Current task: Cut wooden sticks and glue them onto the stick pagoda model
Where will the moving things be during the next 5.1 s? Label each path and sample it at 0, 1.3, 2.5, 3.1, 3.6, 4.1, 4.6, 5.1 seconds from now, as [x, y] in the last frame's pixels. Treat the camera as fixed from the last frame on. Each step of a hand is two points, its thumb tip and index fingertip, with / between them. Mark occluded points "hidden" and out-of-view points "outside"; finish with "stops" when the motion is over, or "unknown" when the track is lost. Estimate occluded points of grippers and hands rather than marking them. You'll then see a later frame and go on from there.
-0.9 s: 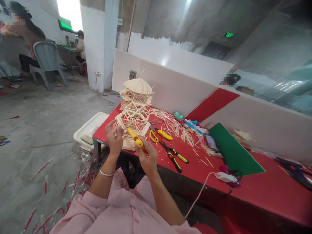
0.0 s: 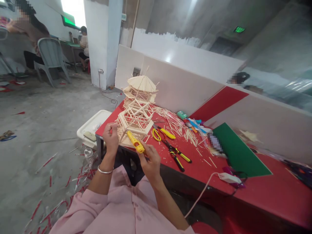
yellow hot glue gun: [136, 143] [153, 137] [166, 146] [151, 151] [167, 142] [159, 138] [148, 135] [158, 113]
hexagonal stick pagoda section with open roof frame: [135, 125] [135, 125] [135, 125] [135, 125] [135, 125] [139, 128] stops
left hand: [115, 124]/[117, 127] [136, 138]/[136, 138] [118, 130]/[121, 127] [125, 133]/[123, 130] [131, 128]/[126, 118] [134, 132]/[128, 120] [133, 125]/[132, 119] [134, 122]/[134, 123]
right hand: [140, 150]/[140, 140] [157, 145]/[154, 148] [167, 152]/[163, 154] [152, 158]/[152, 153] [166, 152]/[166, 154] [159, 147]/[160, 141] [153, 144]/[154, 135] [162, 118]/[162, 114]

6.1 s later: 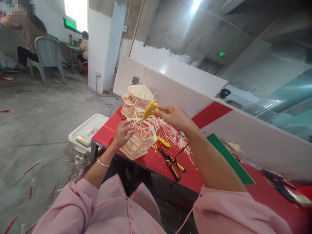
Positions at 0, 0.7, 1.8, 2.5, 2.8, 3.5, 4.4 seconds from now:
yellow hot glue gun: [151, 109] [148, 105] [165, 115] [165, 119] [163, 107] [147, 107] [161, 110]
right hand: [154, 111]/[156, 113] [149, 103]/[154, 106] [169, 119]/[167, 114] [169, 124]/[167, 118] [166, 112]/[166, 107] [150, 109]/[150, 109] [165, 112]/[164, 110]

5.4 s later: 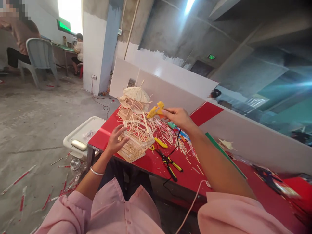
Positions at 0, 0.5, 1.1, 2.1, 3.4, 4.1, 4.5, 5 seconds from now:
yellow hot glue gun: [155, 110] [155, 109] [157, 105] [132, 113] [125, 108] [125, 108] [122, 110] [126, 105]

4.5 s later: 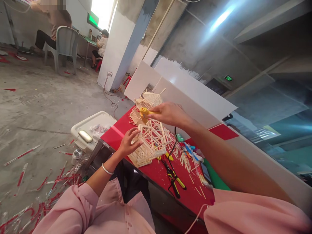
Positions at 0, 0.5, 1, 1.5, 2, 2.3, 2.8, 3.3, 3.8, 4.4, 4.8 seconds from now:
yellow hot glue gun: [144, 114] [150, 110] [153, 112] [157, 110] [152, 114] [144, 123] [146, 125] [163, 137] [164, 153] [150, 148] [180, 159]
left hand: [142, 142]/[141, 131] [142, 142]/[141, 132] [142, 143]/[141, 132] [142, 142]/[141, 132] [142, 143]/[141, 131] [143, 143]/[141, 132] [142, 143]/[140, 132] [138, 136]/[139, 138] [136, 132]/[139, 132] [137, 131]/[139, 130] [147, 133]/[145, 131]
right hand: [148, 116]/[149, 115] [153, 111]/[154, 110] [157, 112]/[157, 110] [160, 113]/[160, 108] [157, 117]/[156, 112] [147, 124]/[147, 122] [150, 127]/[149, 123] [170, 140]/[165, 133] [175, 156]/[169, 153] [154, 155]/[154, 147] [181, 169]/[181, 163]

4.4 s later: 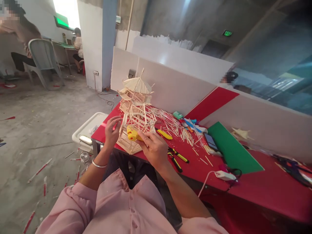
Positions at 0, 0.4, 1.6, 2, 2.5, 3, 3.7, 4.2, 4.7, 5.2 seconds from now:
yellow hot glue gun: [133, 135] [167, 137] [168, 137] [161, 132] [166, 137] [166, 138] [176, 129] [170, 116] [179, 123] [173, 133]
hexagonal stick pagoda section with open roof frame: [136, 129] [139, 130] [138, 129] [141, 130] [141, 130] [147, 134] [143, 132] [140, 130] [145, 129] [140, 128]
left hand: [120, 121]/[123, 120] [130, 121]/[130, 119] [146, 137]/[139, 130] [138, 134]/[133, 126] [137, 136]/[130, 124] [143, 142]/[137, 131] [141, 140]/[137, 133] [140, 136]/[135, 130] [144, 141]/[141, 126] [135, 133]/[127, 120]
right hand: [138, 140]/[137, 132] [168, 146]/[169, 140] [169, 144]/[168, 139] [163, 141]/[164, 135] [169, 144]/[164, 142] [168, 142]/[163, 140] [180, 137]/[175, 133] [173, 122]/[166, 117] [183, 132]/[175, 125] [177, 141]/[170, 134]

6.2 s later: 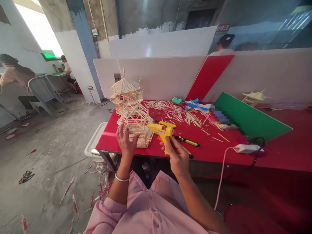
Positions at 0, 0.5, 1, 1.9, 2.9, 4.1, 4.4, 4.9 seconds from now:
yellow hot glue gun: [162, 131] [156, 137] [155, 122] [152, 124] [168, 124] [163, 125] [167, 124] [165, 116]
left hand: [138, 133]/[130, 126] [137, 133]/[130, 127] [137, 133]/[129, 127] [135, 132]/[129, 127] [129, 124]/[128, 129] [125, 130]/[127, 137] [124, 131]/[126, 138] [126, 133]/[128, 140]
right hand: [166, 142]/[165, 135] [163, 146]/[162, 137] [158, 128]/[157, 121] [157, 129]/[155, 122] [173, 126]/[171, 129] [165, 125]/[165, 128] [172, 125]/[171, 129] [170, 121]/[169, 118]

